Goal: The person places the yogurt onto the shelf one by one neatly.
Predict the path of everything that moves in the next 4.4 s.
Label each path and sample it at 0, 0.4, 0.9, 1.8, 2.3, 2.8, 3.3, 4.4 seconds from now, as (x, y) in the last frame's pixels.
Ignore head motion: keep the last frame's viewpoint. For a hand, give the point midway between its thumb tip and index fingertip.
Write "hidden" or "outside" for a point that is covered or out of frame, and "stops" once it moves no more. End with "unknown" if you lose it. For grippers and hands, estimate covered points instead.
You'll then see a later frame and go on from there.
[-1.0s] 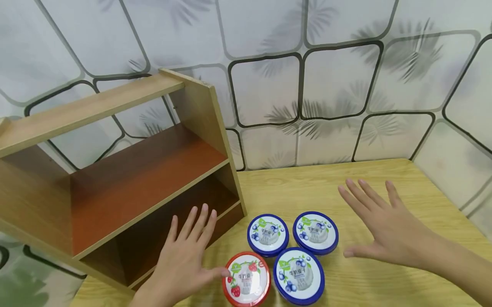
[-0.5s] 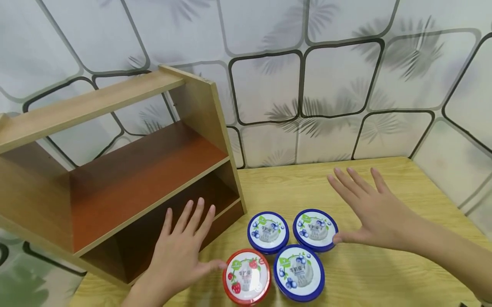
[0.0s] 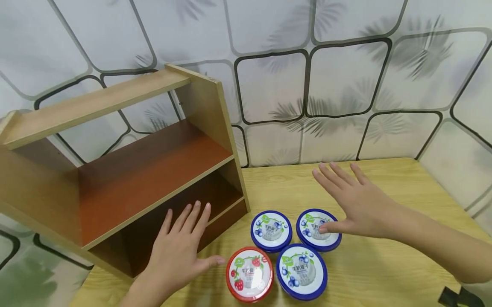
left hand: (216, 231) (205, 232) (193, 239) (170, 254) (149, 259) (112, 275) (104, 271) (103, 258)
right hand: (315, 199) (300, 195) (287, 186) (271, 181) (260, 182) (258, 178) (252, 172) (240, 171)

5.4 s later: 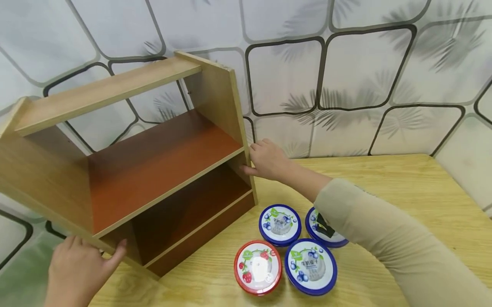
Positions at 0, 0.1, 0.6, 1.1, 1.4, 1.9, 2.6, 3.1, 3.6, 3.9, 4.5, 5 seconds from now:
wooden shelf with red-brown boards: (156, 168) (156, 168) (156, 168) (157, 168) (157, 168) (157, 167) (163, 167) (170, 165) (184, 160) (192, 158) (202, 156) (213, 154)
left hand: (108, 255) (109, 254) (107, 256) (108, 255) (107, 255) (107, 255) (108, 256) (113, 249) (130, 224) (136, 220) (146, 209) (154, 203)
right hand: (249, 164) (250, 164) (247, 165) (246, 161) (247, 160) (247, 160) (252, 164) (260, 167) (272, 170) (278, 171) (284, 170) (294, 174)

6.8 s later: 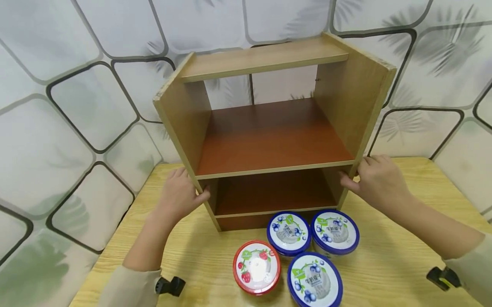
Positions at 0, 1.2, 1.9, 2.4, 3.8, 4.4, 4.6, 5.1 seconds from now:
wooden shelf with red-brown boards: (273, 142) (296, 139) (300, 139) (305, 138) stops
left hand: (204, 182) (222, 175) (227, 176) (233, 174) stops
right hand: (349, 174) (374, 177) (377, 176) (382, 176) (386, 200) (376, 242) (368, 260) (354, 296)

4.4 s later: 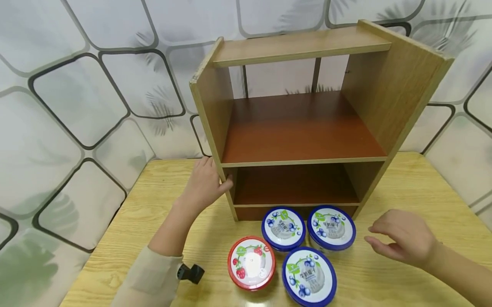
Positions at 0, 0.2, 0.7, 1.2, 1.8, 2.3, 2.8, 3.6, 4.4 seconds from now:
blue-lidded blueberry yogurt tub: (309, 277) (309, 277) (309, 277) (309, 277) (309, 277) (310, 275) (313, 272) (317, 258) (323, 237)
right hand: (370, 236) (361, 253) (347, 289) (329, 303) outside (325, 305) (330, 300) (340, 280) (343, 258)

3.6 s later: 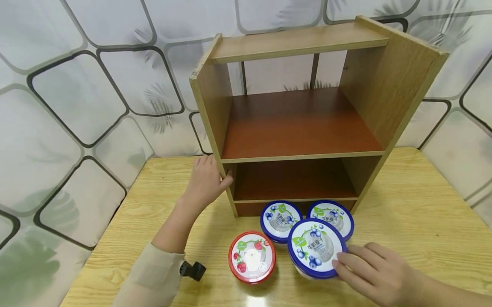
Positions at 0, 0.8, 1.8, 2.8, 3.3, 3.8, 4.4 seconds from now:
blue-lidded blueberry yogurt tub: (317, 250) (323, 229) hidden hidden (356, 123) (351, 121) (346, 114)
right hand: (338, 272) (342, 250) unknown

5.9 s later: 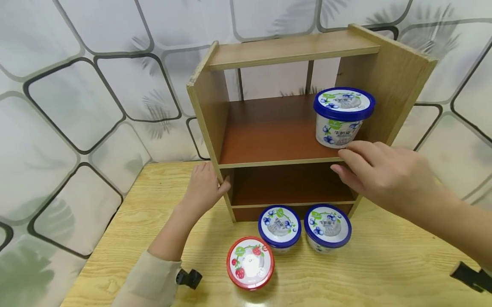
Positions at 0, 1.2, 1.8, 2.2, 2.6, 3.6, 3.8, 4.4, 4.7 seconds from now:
right hand: (339, 160) (307, 214) (290, 237) (281, 246) (274, 255) (254, 290) (252, 292) (252, 287) (253, 287)

